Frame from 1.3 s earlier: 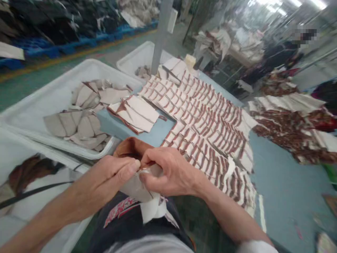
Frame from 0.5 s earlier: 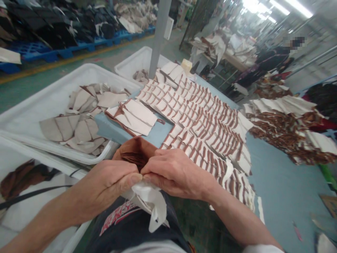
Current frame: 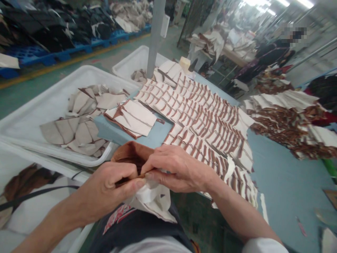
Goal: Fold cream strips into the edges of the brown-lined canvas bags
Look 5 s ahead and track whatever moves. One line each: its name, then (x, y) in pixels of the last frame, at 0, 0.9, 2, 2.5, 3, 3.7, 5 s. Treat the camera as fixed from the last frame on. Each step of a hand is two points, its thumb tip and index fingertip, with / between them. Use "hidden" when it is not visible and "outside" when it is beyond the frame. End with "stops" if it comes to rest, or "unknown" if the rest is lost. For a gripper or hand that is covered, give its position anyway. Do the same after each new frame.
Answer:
cream fabric strip: (157, 193) (146, 177) hidden hidden hidden hidden hidden
brown-lined canvas bag: (133, 117) (133, 117) (133, 117) (133, 117) (136, 118) (148, 117) (140, 173)
left hand: (139, 175)/(122, 190) (132, 175)/(125, 193) unknown
right hand: (146, 172)/(143, 178) (135, 162)/(150, 164) (145, 145)/(145, 147) (162, 140)/(160, 148) (153, 157)/(154, 167) (153, 139)/(162, 127) (156, 175)/(153, 172)

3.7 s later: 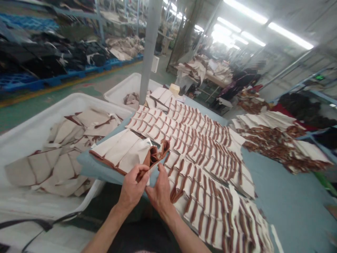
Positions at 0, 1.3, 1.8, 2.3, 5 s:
brown-lined canvas bag: (142, 155) (133, 252) outside outside outside
right hand: (148, 179)/(158, 164) (155, 252)/(151, 247) (176, 246)/(176, 240) (186, 247)/(187, 242) (183, 235)/(179, 243)

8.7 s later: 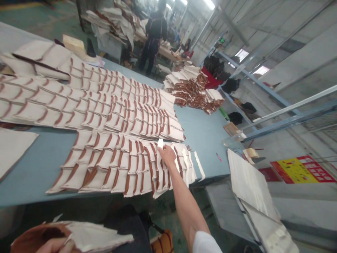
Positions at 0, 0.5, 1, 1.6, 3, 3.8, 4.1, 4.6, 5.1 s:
brown-lined canvas bag: hidden hidden hidden (54, 242) (79, 222) (84, 218) (86, 217) stops
cream fabric strip: (161, 151) (159, 150) (136, 150) (88, 176) (99, 165) (99, 164) (99, 164) (99, 165) (107, 171)
right hand: (159, 148)/(162, 147) (155, 143)/(157, 141) (132, 142)/(136, 146) (78, 149)/(87, 155) (102, 189)/(100, 198) (99, 191)/(97, 197) (99, 191)/(98, 197) (100, 186)/(102, 192) (118, 162)/(121, 168)

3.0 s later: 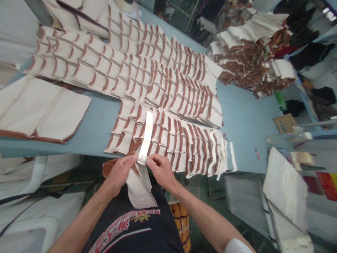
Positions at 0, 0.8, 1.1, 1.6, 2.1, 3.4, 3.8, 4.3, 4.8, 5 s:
brown-lined canvas bag: (134, 183) (136, 180) (138, 180) (138, 181) (134, 177) (137, 176) (140, 176) (137, 176) (132, 174) (133, 173)
cream fabric strip: (146, 138) (146, 137) (146, 137) (146, 137) (152, 145) (153, 136) (151, 134) (152, 136) (148, 132) (148, 133)
glossy strip backing paper: hidden hidden hidden hidden (145, 128) (150, 122) (150, 119) stops
left hand: (142, 155)/(139, 166) (140, 160)/(136, 168) (144, 160)/(136, 168) (142, 160)/(138, 168) (138, 162)/(134, 170) (148, 150)/(144, 153) (145, 147)/(142, 148) (147, 158)/(142, 164) (143, 144)/(142, 136) (147, 143)/(147, 138)
right hand: (148, 160)/(145, 166) (145, 160)/(142, 164) (145, 160)/(144, 165) (147, 157)/(147, 162) (162, 138)/(163, 144) (162, 125)/(158, 130) (164, 120)/(161, 124) (163, 117)/(164, 121) (157, 116)/(160, 122) (154, 118)/(156, 124)

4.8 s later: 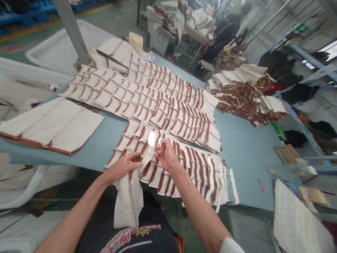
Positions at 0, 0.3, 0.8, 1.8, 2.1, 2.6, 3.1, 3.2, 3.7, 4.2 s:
brown-lined canvas bag: (128, 193) (128, 192) (128, 197) (128, 197) (128, 194) (98, 206) (69, 241) outside outside outside
cream fabric strip: (149, 152) (149, 152) (151, 148) (173, 113) (185, 110) (133, 147) outside outside outside outside
glossy strip backing paper: (152, 139) (152, 139) (151, 141) (147, 147) (147, 149) (131, 161) stops
left hand: (143, 163)/(143, 154) (147, 162)/(147, 157) (149, 160)/(146, 163) (142, 165)/(136, 171) (139, 169)/(133, 170) (116, 182)/(114, 192) unknown
right hand: (159, 138)/(160, 143) (155, 139)/(157, 145) (158, 140)/(158, 146) (189, 94)/(188, 96) (191, 94)/(190, 102) (138, 98)/(137, 122) (43, 116)/(45, 164) (79, 132)/(83, 165) (79, 168)/(92, 185) unknown

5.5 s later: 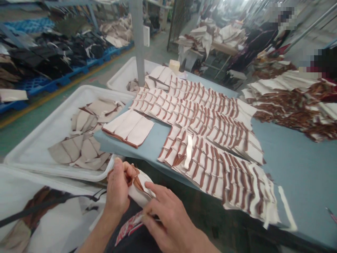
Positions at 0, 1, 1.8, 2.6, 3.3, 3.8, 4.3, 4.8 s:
brown-lined canvas bag: (138, 186) (133, 169) (141, 183) (145, 186) (146, 186) (146, 189) (141, 184) (139, 177)
cream fabric strip: (138, 195) (157, 169) (151, 174) (150, 174) (151, 175) (145, 172) (144, 173) (153, 192)
left hand: (118, 155)/(128, 178) (140, 166)/(144, 173) (144, 169)/(145, 178) (145, 169)/(146, 176) (146, 176)/(149, 180) (142, 173)/(142, 178) (143, 166)/(142, 176) (143, 163)/(142, 171)
right hand: (144, 209)/(144, 212) (162, 171)/(167, 182) (148, 172)/(155, 178) (148, 172)/(155, 177) (149, 170)/(155, 178) (146, 162)/(151, 174) (140, 170)/(148, 176) (153, 210)/(155, 230)

